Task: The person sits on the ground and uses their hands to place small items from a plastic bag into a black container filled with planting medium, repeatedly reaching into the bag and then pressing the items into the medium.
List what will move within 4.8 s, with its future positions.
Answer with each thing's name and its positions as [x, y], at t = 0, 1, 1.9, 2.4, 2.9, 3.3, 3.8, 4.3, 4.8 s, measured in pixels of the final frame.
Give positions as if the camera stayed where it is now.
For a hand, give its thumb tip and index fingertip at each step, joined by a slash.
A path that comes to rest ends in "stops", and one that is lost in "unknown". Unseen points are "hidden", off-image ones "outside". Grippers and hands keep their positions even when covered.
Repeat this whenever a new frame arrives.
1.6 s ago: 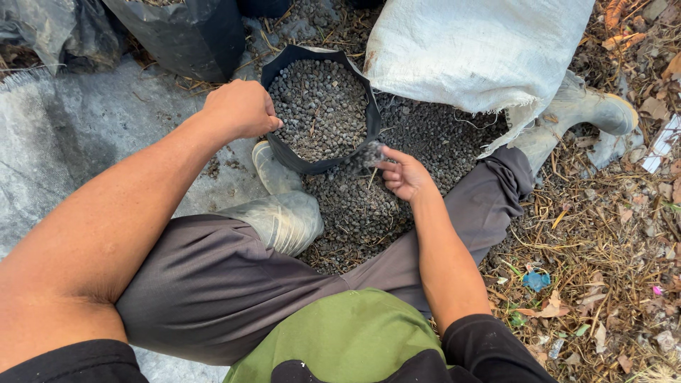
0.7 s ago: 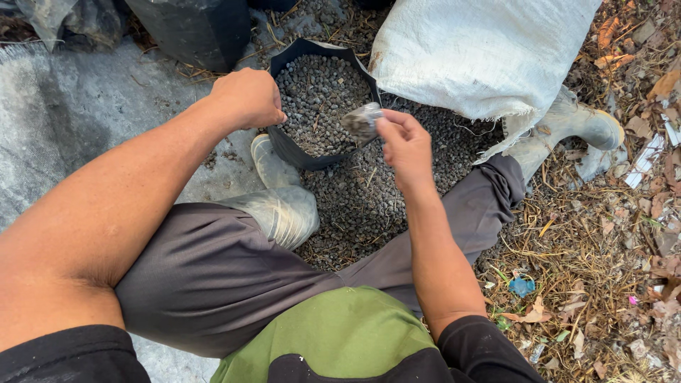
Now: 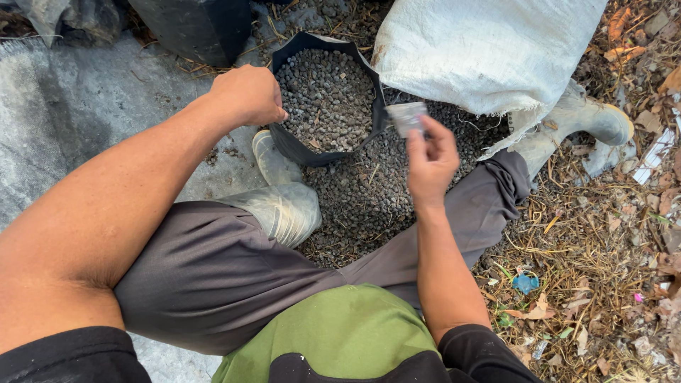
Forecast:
small clear plastic cup: [408, 118] [395, 139] [366, 156] [379, 153] [388, 130] [327, 132] [356, 120] [432, 135] [423, 123]
right hand: [412, 132]/[422, 119] [406, 135]/[405, 136] [377, 150]/[376, 150] [400, 151]/[390, 153] [413, 127]/[405, 125] [341, 130]/[342, 119] [363, 140]/[371, 124] [440, 134]/[442, 133] [435, 126]/[436, 126]

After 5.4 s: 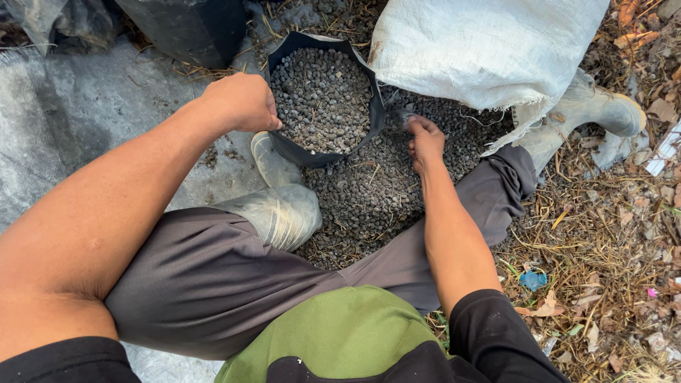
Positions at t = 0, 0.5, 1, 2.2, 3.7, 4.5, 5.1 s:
small clear plastic cup: [402, 121] [385, 136] [367, 153] [321, 117] [424, 152] [376, 159] [379, 157]
right hand: [411, 118]/[412, 118] [396, 133]/[394, 131] [377, 148]/[376, 148] [342, 117]/[342, 106] [432, 149]/[438, 146] [388, 155]/[386, 154] [398, 155]/[387, 156]

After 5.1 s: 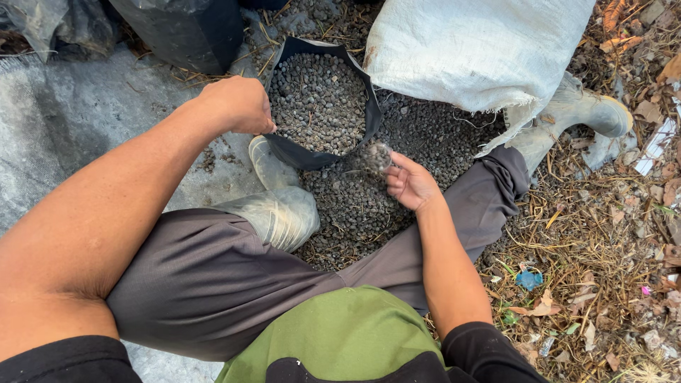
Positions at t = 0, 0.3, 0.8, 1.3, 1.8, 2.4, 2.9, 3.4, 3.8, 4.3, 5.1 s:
small clear plastic cup: [376, 157] [379, 156] [359, 117] [285, 66] [412, 120] [393, 153] [367, 151] [384, 147] [353, 117] [285, 92] [425, 157]
left hand: [268, 132]/[263, 127] [268, 131]/[262, 126] [266, 122]/[259, 118] [266, 120]/[259, 114] [267, 119]/[259, 117] [270, 125]/[263, 119] [273, 126]/[262, 122] [270, 126]/[263, 121] [266, 116]/[259, 110] [262, 118]/[260, 111] [265, 121]/[262, 116]
right hand: [394, 155]/[383, 156] [396, 154]/[394, 160] [383, 119]/[378, 112] [289, 80]/[296, 61] [424, 126]/[429, 118] [401, 150]/[402, 148] [381, 146]/[377, 146] [405, 145]/[396, 150] [374, 117]/[371, 110] [294, 107]/[298, 86] [430, 155]/[438, 151]

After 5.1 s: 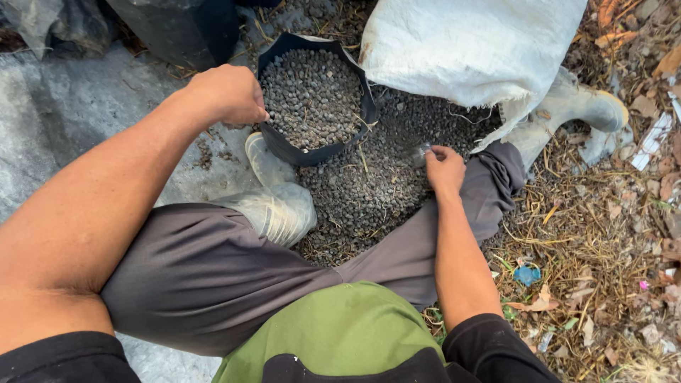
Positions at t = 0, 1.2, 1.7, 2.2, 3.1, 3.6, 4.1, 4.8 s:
small clear plastic cup: [422, 155] [388, 160] [374, 160] [380, 158] [383, 96] [410, 147] [406, 131] [406, 127]
right hand: [428, 152]/[435, 149] [397, 156]/[395, 157] [387, 154]/[386, 156] [398, 154]/[390, 157] [388, 114]/[398, 100] [421, 143]/[424, 142] [408, 140]/[414, 135] [506, 151]/[504, 145]

